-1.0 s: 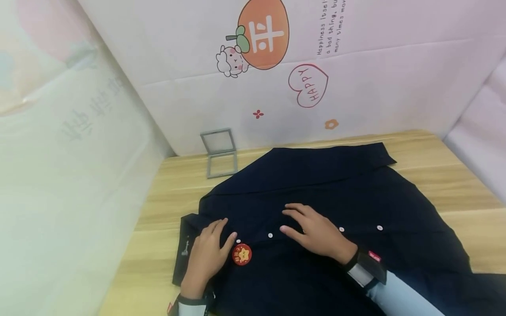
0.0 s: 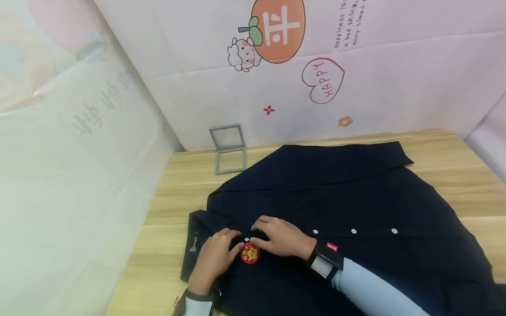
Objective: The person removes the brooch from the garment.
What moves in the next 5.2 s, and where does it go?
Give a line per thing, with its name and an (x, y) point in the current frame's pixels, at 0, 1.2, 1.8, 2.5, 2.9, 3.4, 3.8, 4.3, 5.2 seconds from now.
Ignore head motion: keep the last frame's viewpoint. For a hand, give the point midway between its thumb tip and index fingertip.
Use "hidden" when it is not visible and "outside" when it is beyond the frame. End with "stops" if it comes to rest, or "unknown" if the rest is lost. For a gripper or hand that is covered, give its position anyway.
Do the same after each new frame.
left hand: (247, 239) (252, 252) (253, 256) (251, 255) (250, 255) (250, 253) (250, 252) (248, 250) (247, 249)
right hand: (256, 237) (260, 255) (258, 256) (259, 260) (259, 258) (259, 257) (258, 258) (255, 257) (250, 254)

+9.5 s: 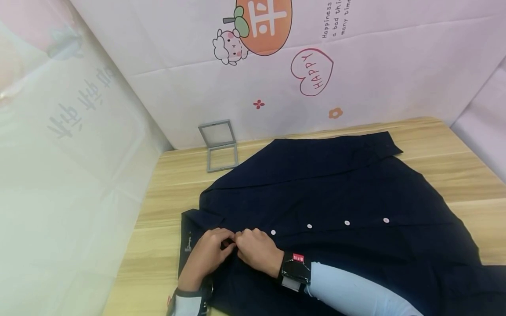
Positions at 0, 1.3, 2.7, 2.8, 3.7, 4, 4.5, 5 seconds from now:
right hand: (246, 248) (244, 245) (248, 244) (249, 244) (253, 244) (253, 245) (257, 243) (259, 241)

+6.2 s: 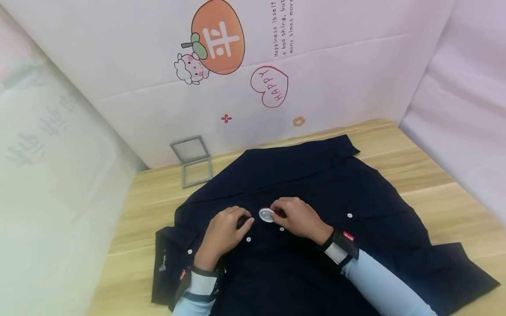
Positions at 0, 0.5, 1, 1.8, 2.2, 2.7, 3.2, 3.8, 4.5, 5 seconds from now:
round red badge brooch: (267, 215) (273, 203) (264, 190) (261, 185) (259, 178) (259, 176) (262, 180) stops
left hand: (257, 220) (265, 209) (264, 185) (261, 179) (257, 173) stops
right hand: (275, 215) (280, 201) (271, 187) (268, 181) stops

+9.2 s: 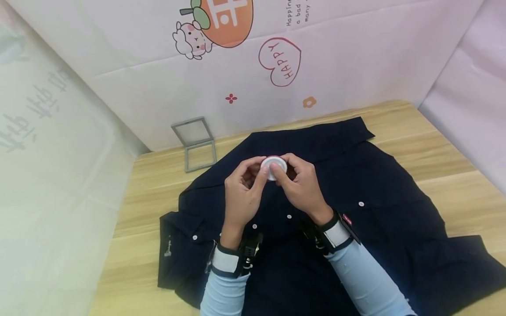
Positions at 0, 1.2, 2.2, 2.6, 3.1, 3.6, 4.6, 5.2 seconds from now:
round red badge brooch: (274, 168) (289, 193) (285, 195) (289, 199) (292, 200) (292, 201) (278, 195) (272, 194)
left hand: (271, 164) (290, 194) (287, 197) (292, 200) (296, 205) (297, 207) (273, 197) (274, 199)
right hand: (276, 167) (293, 193) (301, 195) (301, 197) (302, 197) (303, 199) (290, 191) (287, 192)

